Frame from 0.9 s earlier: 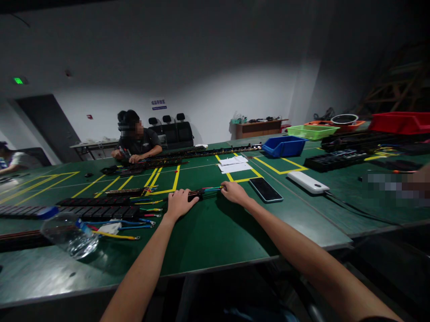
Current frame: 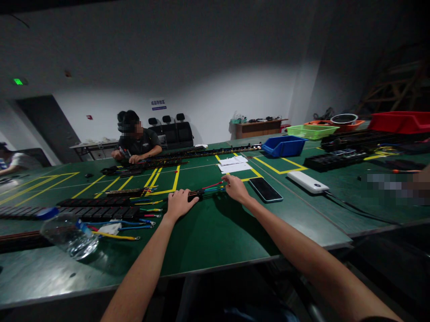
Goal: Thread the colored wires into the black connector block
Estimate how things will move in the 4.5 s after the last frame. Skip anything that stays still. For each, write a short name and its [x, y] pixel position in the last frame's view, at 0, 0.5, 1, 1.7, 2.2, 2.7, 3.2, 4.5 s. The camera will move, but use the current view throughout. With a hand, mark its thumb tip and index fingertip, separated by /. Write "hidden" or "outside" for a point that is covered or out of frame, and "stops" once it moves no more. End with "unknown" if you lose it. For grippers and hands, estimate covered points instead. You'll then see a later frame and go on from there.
right hand: [229, 186]/[221, 179] [226, 188]/[221, 183] [228, 187]/[224, 190] [225, 182]/[219, 180] [227, 189]/[223, 190] [228, 181]/[223, 183] [227, 184]/[223, 186] [228, 185]/[223, 187]

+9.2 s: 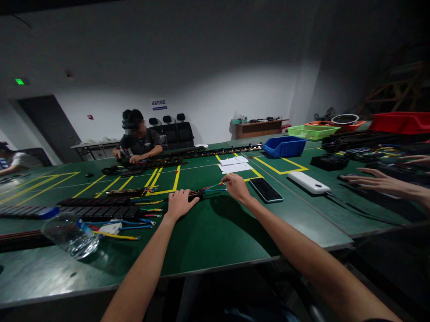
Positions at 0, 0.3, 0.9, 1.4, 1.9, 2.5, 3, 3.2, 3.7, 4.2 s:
right hand: [229, 181]/[221, 182] [229, 188]/[222, 191] [229, 187]/[223, 190] [229, 183]/[222, 185] [229, 181]/[222, 183] [229, 183]/[222, 186] [229, 187]/[222, 189] [229, 182]/[222, 184] [229, 182]/[222, 184] [229, 187]/[223, 191]

